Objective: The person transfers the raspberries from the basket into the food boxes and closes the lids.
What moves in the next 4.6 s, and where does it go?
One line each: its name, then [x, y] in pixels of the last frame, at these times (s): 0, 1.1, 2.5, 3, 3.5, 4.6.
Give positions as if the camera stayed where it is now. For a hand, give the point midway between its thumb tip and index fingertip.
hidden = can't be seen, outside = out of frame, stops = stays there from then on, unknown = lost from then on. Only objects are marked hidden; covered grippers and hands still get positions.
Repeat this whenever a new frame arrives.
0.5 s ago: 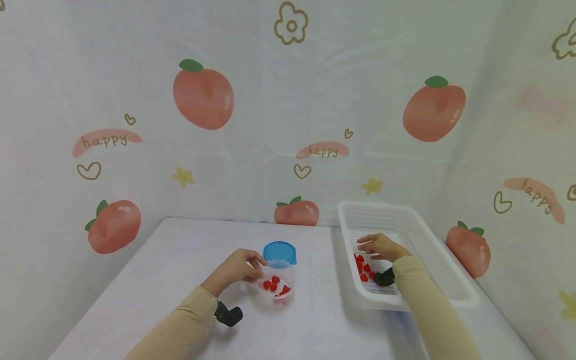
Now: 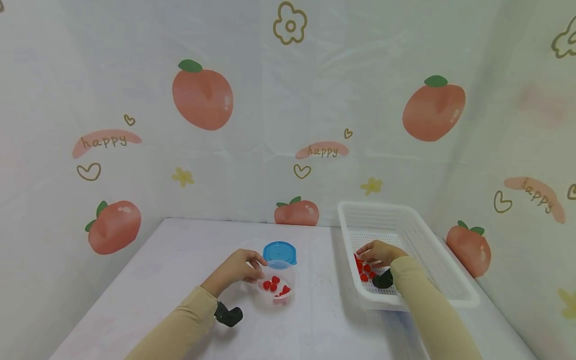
red raspberry: [359, 259] [360, 259] [361, 239] [358, 227] [353, 213] [310, 236]
right hand: [357, 260] [360, 263] [360, 242] [357, 230] [353, 215] [308, 238]

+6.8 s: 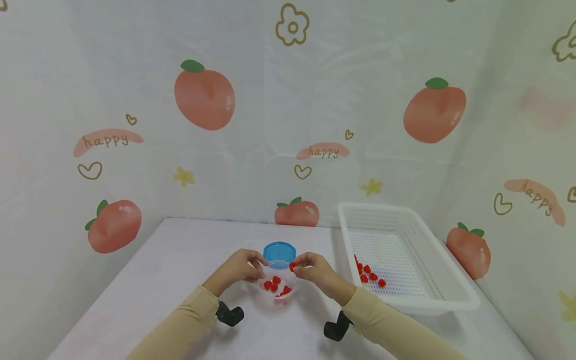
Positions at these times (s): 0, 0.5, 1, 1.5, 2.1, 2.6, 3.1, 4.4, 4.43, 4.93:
red raspberry: [292, 266] [284, 283] stops
red raspberry: [366, 269] [366, 269] [366, 269] [366, 269] [366, 269] [366, 269] [366, 269] [367, 263] [367, 261] [364, 234]
right hand: [289, 269] [291, 269] [294, 258] [331, 214] [366, 219] [364, 246] [366, 264] [367, 268] [366, 266] [361, 237]

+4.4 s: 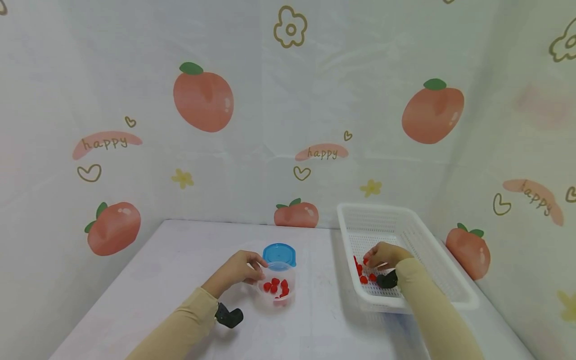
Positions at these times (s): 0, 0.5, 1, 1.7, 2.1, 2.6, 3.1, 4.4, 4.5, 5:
red raspberry: [366, 262] [363, 235] [354, 213] [328, 222] [312, 238] [297, 263] [292, 273] [277, 293] stops
right hand: [366, 267] [361, 238] [352, 215] [327, 223] [308, 240] [292, 267] [287, 277] [285, 280] [285, 280] [286, 275]

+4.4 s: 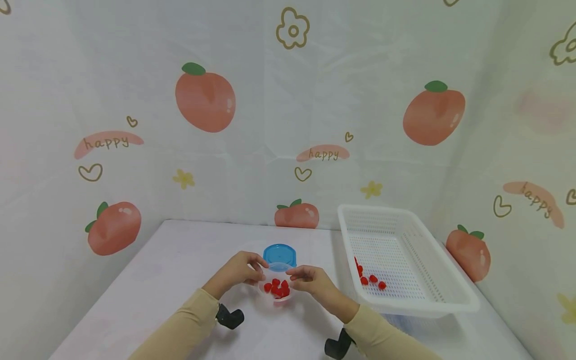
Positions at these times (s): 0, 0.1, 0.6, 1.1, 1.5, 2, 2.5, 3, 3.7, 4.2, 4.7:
red raspberry: [373, 279] [373, 279] [373, 279] [373, 279] [373, 279] [373, 279] [373, 279] [373, 279] [373, 278] [372, 271] [365, 245]
right hand: [286, 280] [286, 281] [287, 275] [323, 230] [366, 206] [378, 215] [366, 244] [371, 272] [373, 284] [375, 278] [363, 250]

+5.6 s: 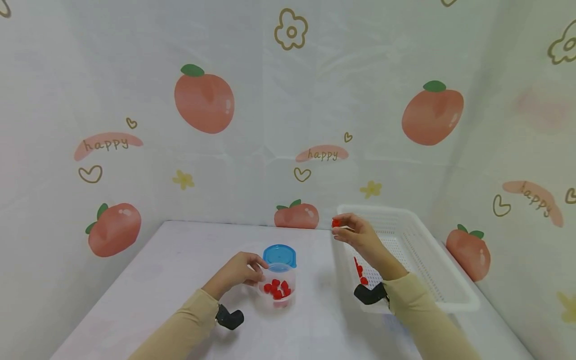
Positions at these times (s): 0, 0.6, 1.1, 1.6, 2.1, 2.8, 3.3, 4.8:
red raspberry: [336, 223] [305, 252] [292, 272] [288, 279] [279, 284] stops
right hand: [332, 228] [299, 255] [287, 275] [285, 279] [287, 279] [301, 253] [354, 217] [381, 289]

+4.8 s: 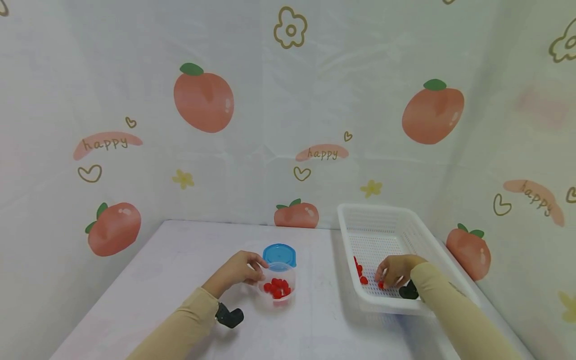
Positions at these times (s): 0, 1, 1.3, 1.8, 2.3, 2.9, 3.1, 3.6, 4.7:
red raspberry: [381, 285] [376, 236] [368, 224] [340, 222] [312, 242] [293, 267] [291, 271] [290, 274] [285, 278]
right hand: [381, 288] [374, 240] [365, 228] [338, 224] [307, 244] [287, 268] [287, 272] [286, 276] [284, 276]

